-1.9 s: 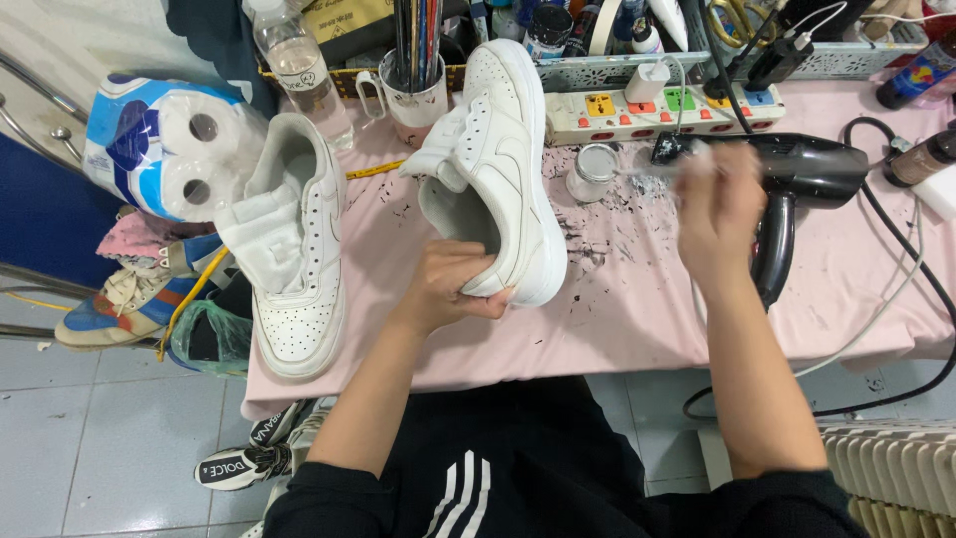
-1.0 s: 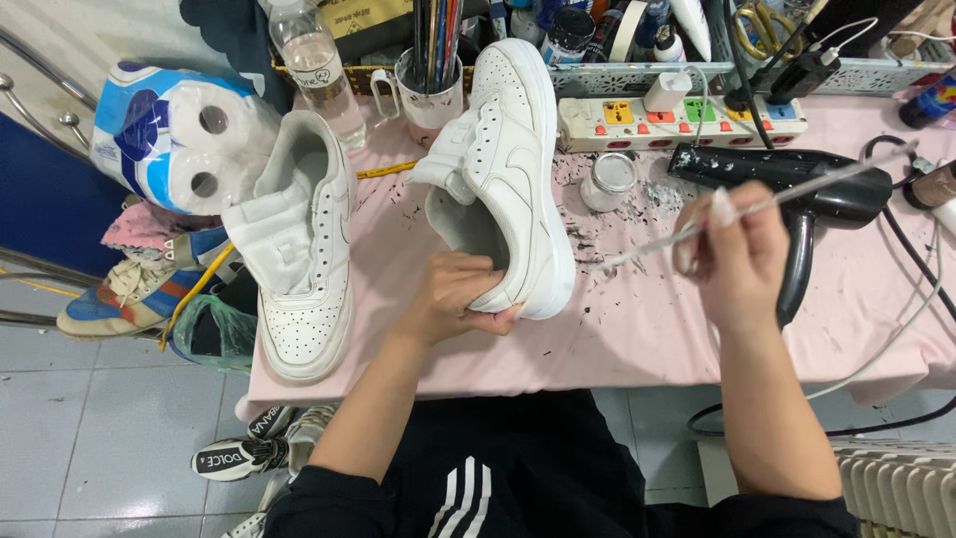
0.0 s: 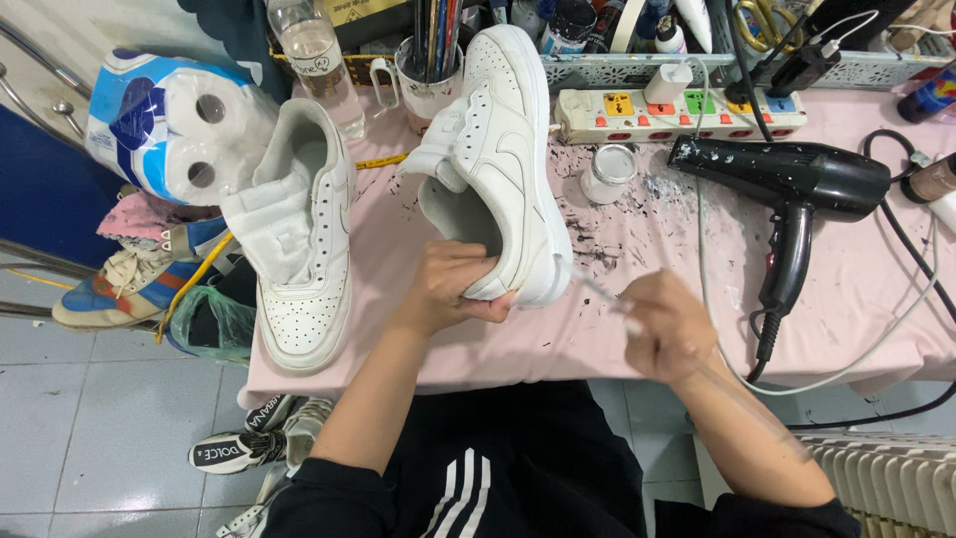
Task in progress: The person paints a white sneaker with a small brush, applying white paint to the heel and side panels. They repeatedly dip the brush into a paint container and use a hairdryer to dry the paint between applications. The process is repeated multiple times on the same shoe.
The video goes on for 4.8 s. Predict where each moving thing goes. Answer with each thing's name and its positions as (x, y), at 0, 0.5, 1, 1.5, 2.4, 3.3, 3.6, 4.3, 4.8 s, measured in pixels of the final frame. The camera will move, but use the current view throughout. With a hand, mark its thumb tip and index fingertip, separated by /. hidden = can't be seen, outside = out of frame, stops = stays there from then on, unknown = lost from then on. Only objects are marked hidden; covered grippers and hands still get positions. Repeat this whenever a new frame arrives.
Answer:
white sneaker: (497, 169) (507, 169) (509, 166) (517, 180) (515, 178) (518, 201) stops
thin paintbrush: (687, 359) (738, 307) (683, 341) (704, 227) (659, 128) (690, 159) (716, 233) (688, 233) (678, 234)
left hand: (508, 290)/(503, 275) (511, 306)/(499, 290) (512, 309)/(505, 293) (517, 323)/(516, 303) (520, 317)/(515, 296) (508, 326)/(506, 305) (505, 325)/(505, 301) (507, 328)/(504, 305) (498, 317)/(486, 295)
right hand: (634, 311)/(634, 309) (674, 282)/(674, 281) (649, 331)/(645, 329) (653, 211)/(654, 215) (635, 142)/(646, 143) (664, 168)/(658, 177) (667, 236)/(659, 239) (630, 201)/(632, 203) (673, 223)/(667, 204)

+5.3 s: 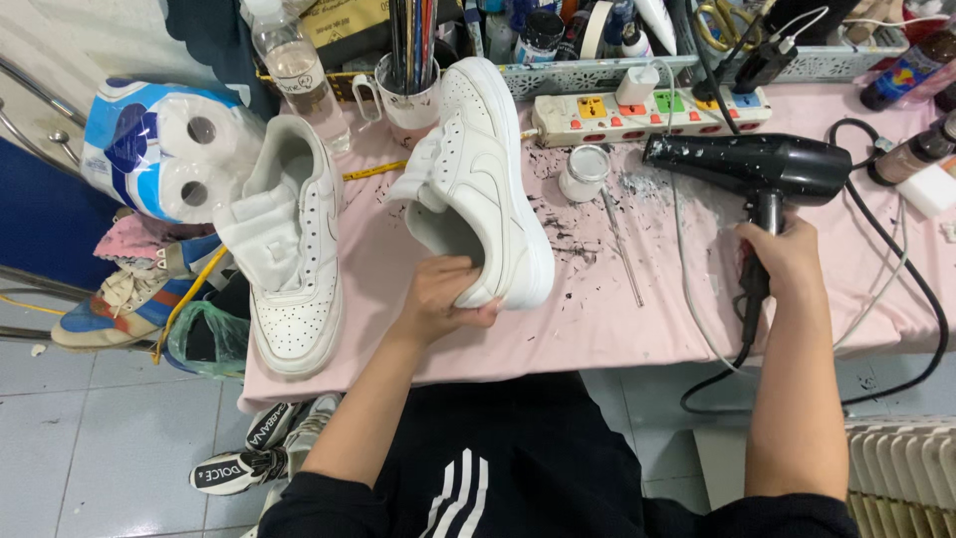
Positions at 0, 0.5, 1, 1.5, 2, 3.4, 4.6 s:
white sneaker: (478, 185) (486, 186) (478, 194) (474, 202) (476, 207) (468, 211) (467, 211)
black hairdryer: (766, 167) (843, 203) (786, 269) (784, 234) (784, 272) (760, 248) (738, 217)
left hand: (497, 298)/(490, 279) (515, 286)/(499, 268) (505, 293)/(496, 270) (487, 299)/(482, 274) (480, 317)/(487, 287) (465, 317)/(468, 299) (466, 314)/(468, 305)
right hand: (740, 226)/(751, 225) (792, 273)/(824, 264) (753, 294)/(798, 256) (753, 285)/(778, 266) (758, 300)/(797, 268) (747, 281)/(788, 246) (713, 258)/(733, 235)

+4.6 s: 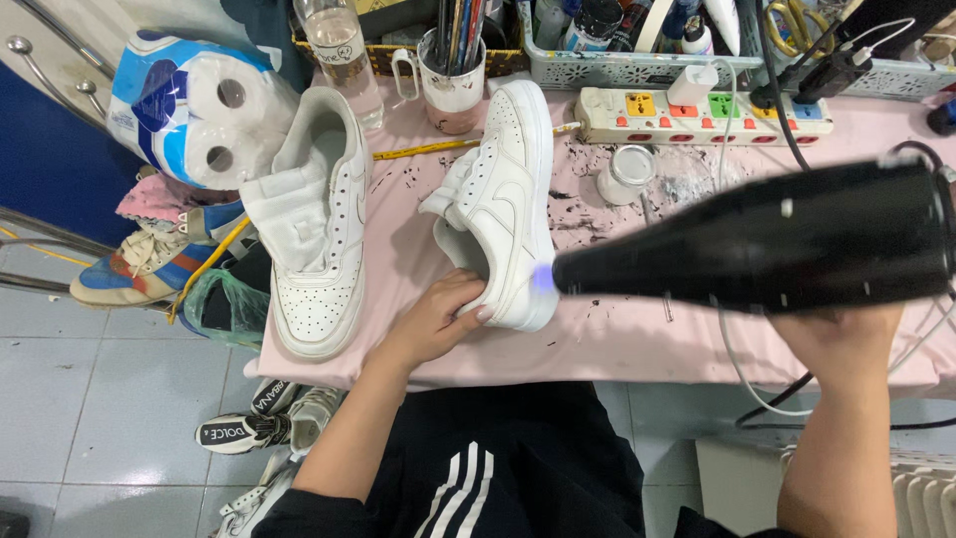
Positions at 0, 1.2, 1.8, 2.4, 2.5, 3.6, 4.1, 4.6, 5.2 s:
white sneaker: (502, 206) (498, 203) (489, 204) (491, 206) (492, 204) (501, 168) (483, 150) (476, 143) (480, 135)
thin paintbrush: (650, 221) (650, 221) hidden hidden hidden (758, 226) (749, 317) (723, 291) (718, 290)
black hairdryer: (799, 242) (820, 209) stops
small white paint jar: (626, 173) (626, 173) (626, 173) (577, 146) (587, 145) stops
left hand: (492, 313)/(493, 303) (497, 244)/(494, 209) (480, 249)/(482, 219) (474, 242)/(483, 222) (477, 243)/(483, 218) (505, 216)/(506, 175) (512, 200)/(509, 174) (508, 200)/(504, 171) (520, 220)/(528, 211)
right hand: (760, 281)/(786, 259) (628, 262)/(649, 226) (624, 265)/(632, 233) (643, 172)/(611, 149) (632, 153)/(615, 131) (798, 226)/(790, 235) (703, 290)/(684, 287) (684, 276)/(681, 271) (673, 257)/(676, 255)

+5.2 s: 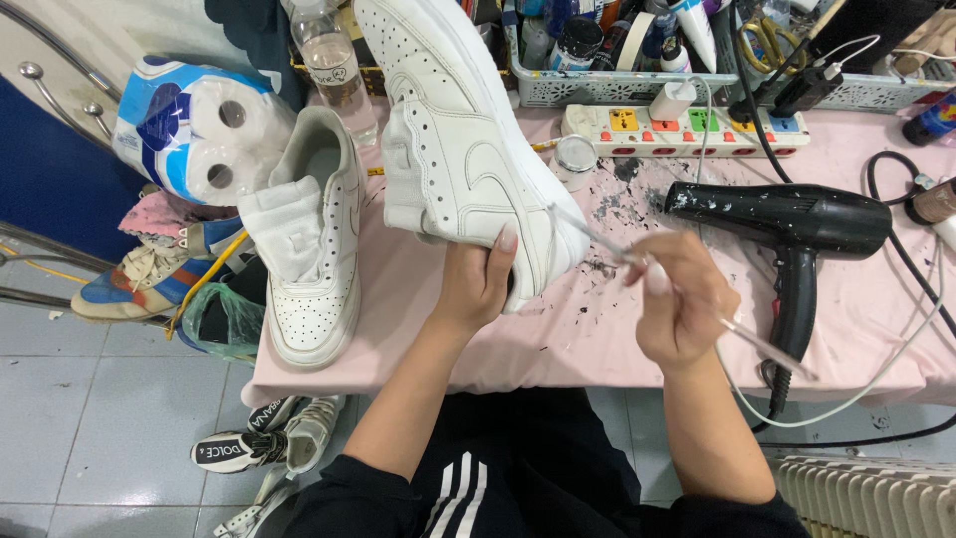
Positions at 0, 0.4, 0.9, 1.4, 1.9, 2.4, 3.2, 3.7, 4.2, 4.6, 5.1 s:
white sneaker: (471, 154) (488, 161) (496, 166) (498, 170) (499, 171) (506, 169) (509, 172) (514, 175) (511, 193) (513, 196) (500, 176)
thin paintbrush: (683, 294) (698, 290) (692, 288) (682, 275) (697, 270) (686, 246) (717, 246) (696, 218) (732, 197) (697, 241) (711, 302)
left hand: (511, 234)/(519, 225) (517, 257)/(523, 237) (521, 269)/(527, 244) (518, 275)/(524, 251) (513, 270)/(525, 247) (516, 269)/(526, 253) (520, 270)/(528, 254) (523, 267)/(531, 249) (505, 259)/(515, 233) (494, 252)/(500, 217) (492, 246)/(505, 220)
right hand: (656, 266)/(660, 264) (673, 265)/(675, 262) (656, 253)/(656, 256) (644, 238)/(652, 247) (654, 232)/(657, 243) (639, 208)/(640, 216) (671, 198)/(669, 207) (664, 178)/(660, 186) (683, 161)/(663, 172) (641, 203)/(643, 222) (666, 254)/(651, 262)

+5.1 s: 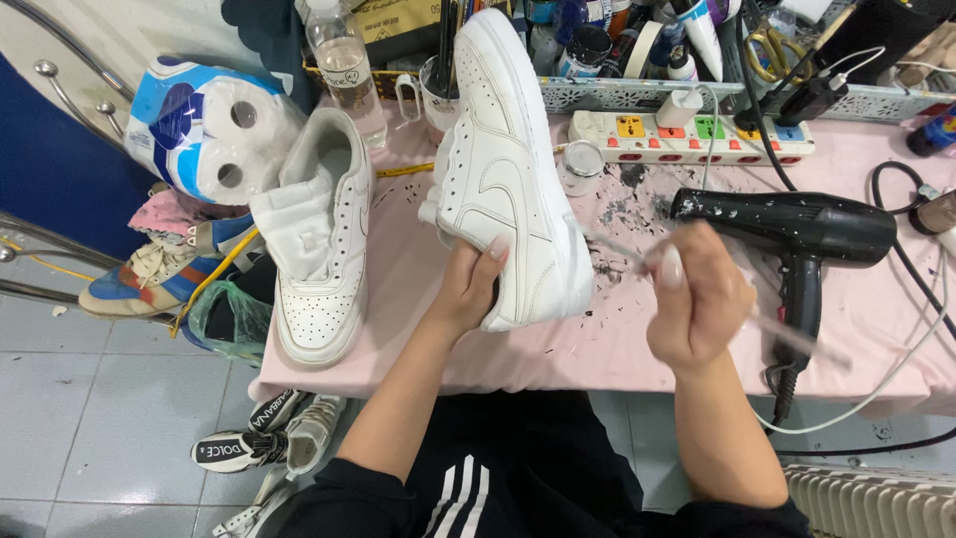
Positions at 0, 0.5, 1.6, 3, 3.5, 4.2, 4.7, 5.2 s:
white sneaker: (508, 176) (509, 160) (495, 139) (487, 138) (485, 132) (471, 134) (461, 142) (451, 134)
thin paintbrush: hidden hidden (743, 375) (773, 388) (741, 391) (725, 369) (700, 322) (701, 262)
left hand: (498, 245)/(511, 221) (517, 240)/(526, 222) (517, 209)/(525, 198) (498, 188)/(499, 158) (499, 184)/(499, 159) (477, 172)/(475, 140) (456, 164)/(460, 137) (451, 191)/(447, 161)
right hand: (673, 254)/(657, 262) (661, 254)/(661, 265) (699, 336)/(686, 331) (718, 338)/(711, 333) (683, 333)/(679, 326) (687, 343)/(676, 323) (693, 314)/(687, 310) (661, 237)/(668, 232)

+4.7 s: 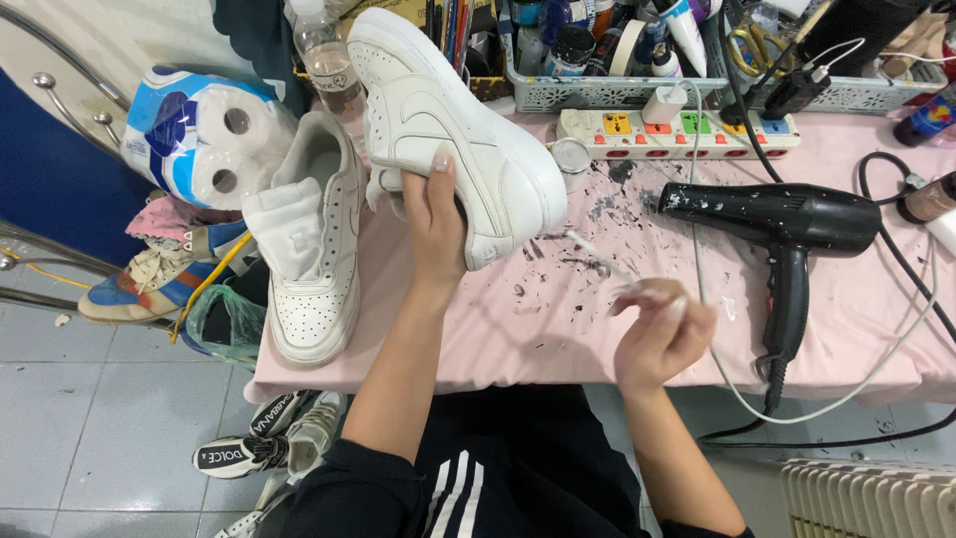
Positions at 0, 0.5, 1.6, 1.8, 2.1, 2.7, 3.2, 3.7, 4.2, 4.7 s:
white sneaker: (445, 140) (436, 133) (485, 156) (486, 156) (493, 161) (495, 161) (495, 158) (490, 162) (487, 159) (498, 161)
thin paintbrush: (650, 296) (669, 246) (592, 270) stops
black hairdryer: (787, 218) (787, 218) (835, 181) (820, 203) (802, 176) (786, 157) (804, 155) (798, 194) (793, 179) (788, 117)
left hand: (440, 162)/(444, 136) (438, 190)/(434, 161) (485, 236)/(498, 222) (492, 236)/(502, 219) (497, 238)/(509, 223) (500, 241)/(508, 222) (497, 239)/(507, 219) (491, 238)/(500, 222) (481, 242)/(497, 215) (497, 246)/(504, 221)
right hand: (679, 305)/(673, 301) (649, 231)/(656, 226) (813, 282)/(849, 263) (804, 280)/(833, 261) (787, 260)/(823, 238) (776, 243)/(805, 230) (785, 244)/(808, 228) (788, 275)/(813, 254) (775, 260)/(806, 240) (768, 205)/(801, 200)

